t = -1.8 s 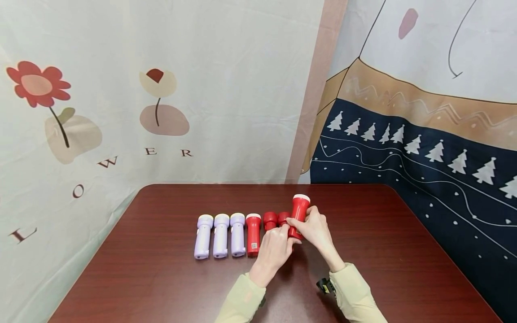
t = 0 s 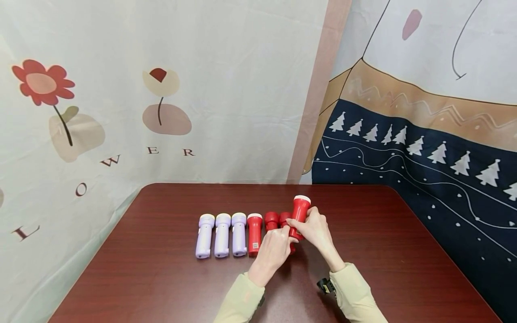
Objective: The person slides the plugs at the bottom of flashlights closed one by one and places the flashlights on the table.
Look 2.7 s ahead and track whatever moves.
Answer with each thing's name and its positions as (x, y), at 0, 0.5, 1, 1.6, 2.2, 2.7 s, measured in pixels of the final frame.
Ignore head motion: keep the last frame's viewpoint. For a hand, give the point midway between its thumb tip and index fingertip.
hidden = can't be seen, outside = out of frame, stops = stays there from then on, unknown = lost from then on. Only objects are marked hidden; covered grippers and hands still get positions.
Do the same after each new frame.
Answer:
red flashlight with white rim: (299, 216) (299, 217) (300, 217) (301, 219) (304, 228) (303, 233)
right hand: (291, 219) (290, 220) (292, 220) (292, 222) (295, 230) (294, 237)

